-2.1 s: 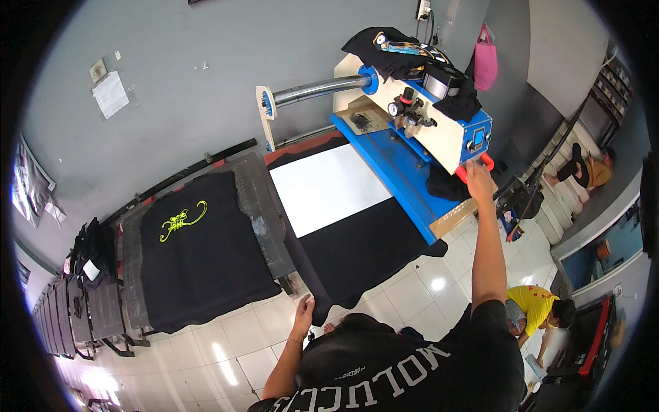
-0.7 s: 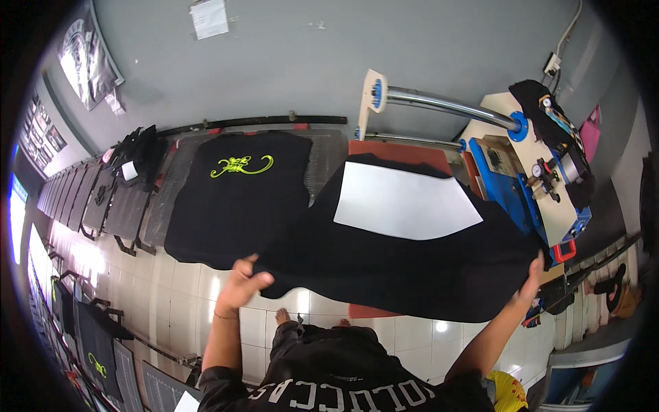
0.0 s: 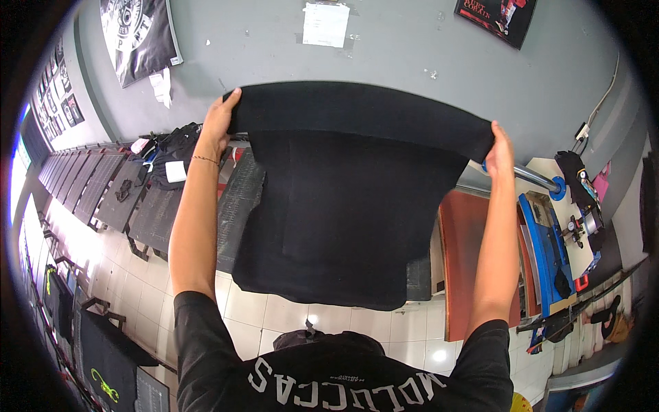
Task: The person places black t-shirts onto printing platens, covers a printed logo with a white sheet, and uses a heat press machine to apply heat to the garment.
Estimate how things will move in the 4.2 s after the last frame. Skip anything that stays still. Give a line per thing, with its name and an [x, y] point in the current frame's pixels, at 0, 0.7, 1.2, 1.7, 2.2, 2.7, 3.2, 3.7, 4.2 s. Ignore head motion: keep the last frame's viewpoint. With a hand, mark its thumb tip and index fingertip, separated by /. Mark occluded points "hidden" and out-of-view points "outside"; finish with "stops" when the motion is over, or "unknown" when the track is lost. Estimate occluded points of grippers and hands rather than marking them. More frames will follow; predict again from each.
black t-shirt with neon green logo: [350, 170] [325, 241] [324, 248] [339, 248] stops
black t-shirt with neon green logo: hidden outside outside outside outside outside outside [599, 338] [537, 205]
white sheet: [414, 218] [333, 188] [336, 202] [344, 205] stops
left hand: [237, 92]/[246, 98] [240, 273]/[245, 276] [240, 288]/[245, 290] [254, 315]/[257, 317] [385, 348]/[380, 347] outside/[491, 409] [504, 392]/[519, 387] [521, 312]/[523, 309] [521, 101]/[504, 91]
right hand: [495, 122]/[489, 123] [417, 294]/[416, 301] [405, 305]/[406, 313] [411, 356]/[421, 354] [427, 411]/[431, 411] outside [541, 405]/[544, 399] unknown

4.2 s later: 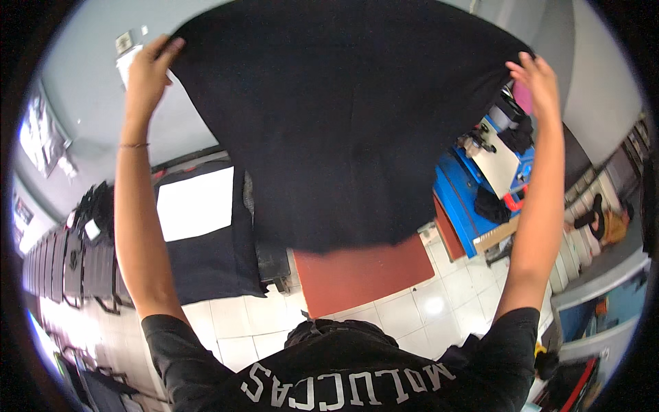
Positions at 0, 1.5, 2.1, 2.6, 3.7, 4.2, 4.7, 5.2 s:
black t-shirt with neon green logo: [345, 124] [355, 241] stops
white sheet: hidden outside outside [269, 239] [356, 195] [409, 180] stops
blue and cream heat press head with red handle: [484, 175] [484, 175] [484, 175] [484, 175] [475, 155] [470, 156] [470, 158] [466, 159]
left hand: [177, 46]/[173, 50] [243, 401]/[220, 406] outside [301, 246]/[300, 238] [363, 239]/[362, 222] [383, 216]/[372, 204] [405, 241]/[396, 235] [398, 283]/[391, 278]
right hand: [522, 53]/[526, 56] [427, 273]/[424, 275] [371, 289]/[367, 285] [442, 279]/[435, 271] [499, 208]/[511, 204] [528, 195]/[534, 180] [526, 197]/[532, 179] [526, 194]/[531, 175]

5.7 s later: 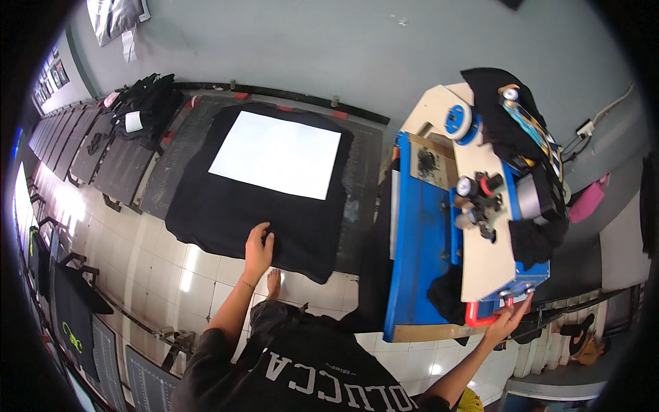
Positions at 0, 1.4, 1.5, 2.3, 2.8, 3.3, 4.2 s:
white sheet: [276, 154] [294, 148] [303, 143] [401, 108] [315, 187] [310, 172] outside
left hand: [270, 235]/[267, 225] [227, 162]/[217, 150] [226, 162]/[216, 150] [317, 134]/[318, 123] [264, 115]/[259, 108] [240, 217]/[255, 210] outside
right hand: [514, 310]/[532, 295] [314, 135]/[317, 141] [332, 130]/[334, 136] [402, 109]/[419, 109] [375, 202]/[393, 216] [413, 217]/[421, 210] [282, 332]/[278, 308]

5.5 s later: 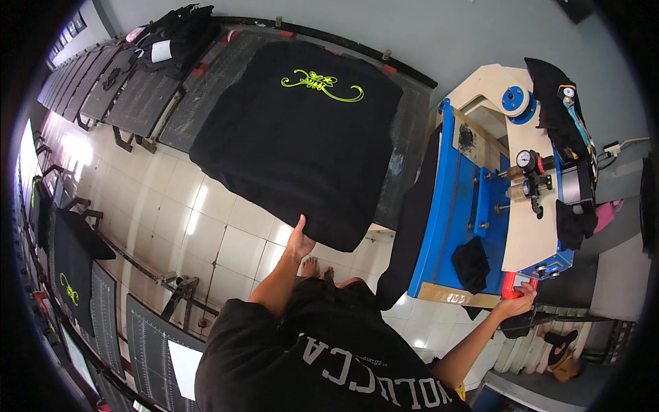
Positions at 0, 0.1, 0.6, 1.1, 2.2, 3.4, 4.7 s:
left hand: [301, 214]/[316, 211] [301, 220]/[315, 217] [334, 241]/[340, 242] [362, 188]/[354, 165] [388, 158]/[387, 137] [291, 170]/[276, 156] [282, 175]/[273, 160]

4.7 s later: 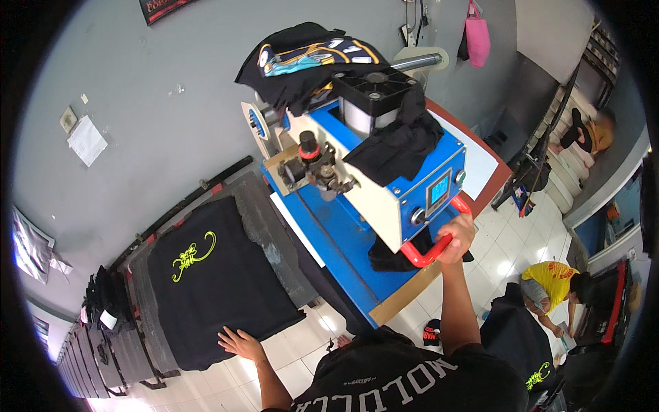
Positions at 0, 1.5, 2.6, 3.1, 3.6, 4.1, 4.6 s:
black t-shirt with neon green logo: [324, 283] [385, 256] [210, 264] [143, 249] [182, 308] [210, 309] [234, 301]
white sheet: [295, 229] [295, 229] hidden hidden [172, 255] [194, 265] [199, 264]
blue and cream heat press head with red handle: [360, 185] [454, 117] [449, 108] stops
left hand: [238, 331]/[224, 328] [342, 348]/[346, 338] [76, 309]/[82, 298] [55, 275]/[60, 268] [163, 365]/[169, 362] [199, 376]/[205, 374] [235, 379]/[239, 378]
right hand: [456, 236]/[442, 234] [495, 154]/[498, 144] [364, 42]/[352, 48] [177, 92]/[178, 98] [293, 286]/[297, 293] [317, 308]/[321, 313] [364, 333]/[372, 324]

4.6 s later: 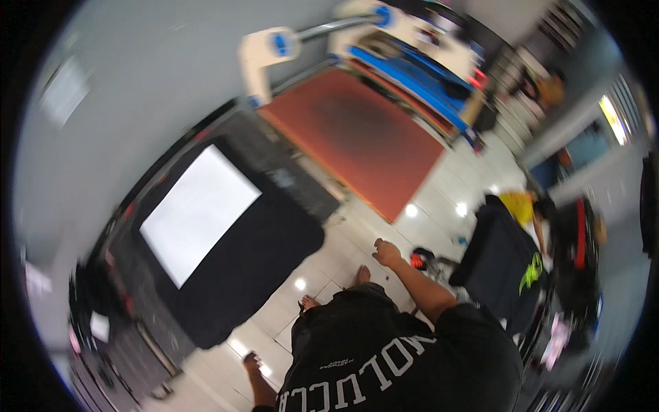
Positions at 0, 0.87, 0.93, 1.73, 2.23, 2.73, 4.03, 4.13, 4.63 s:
black t-shirt with neon green logo: [502, 263] [538, 242] [539, 243] [528, 248] [540, 222] [484, 110] [362, 154] [361, 158] [358, 165]
left hand: [252, 349]/[255, 347] [449, 252]/[444, 260] [460, 253]/[455, 262] [468, 272]/[466, 271] [477, 222]/[482, 218] [363, 98]/[349, 106] [377, 266]/[375, 263] [381, 268]/[379, 266] [380, 321]/[373, 323]
right hand: [375, 255]/[379, 245] [465, 270]/[469, 264] [468, 270]/[473, 264] [478, 273]/[483, 271] [548, 241]/[545, 244] [592, 52]/[587, 44] [462, 153]/[459, 153] [462, 154]/[459, 154] [458, 157]/[454, 153]

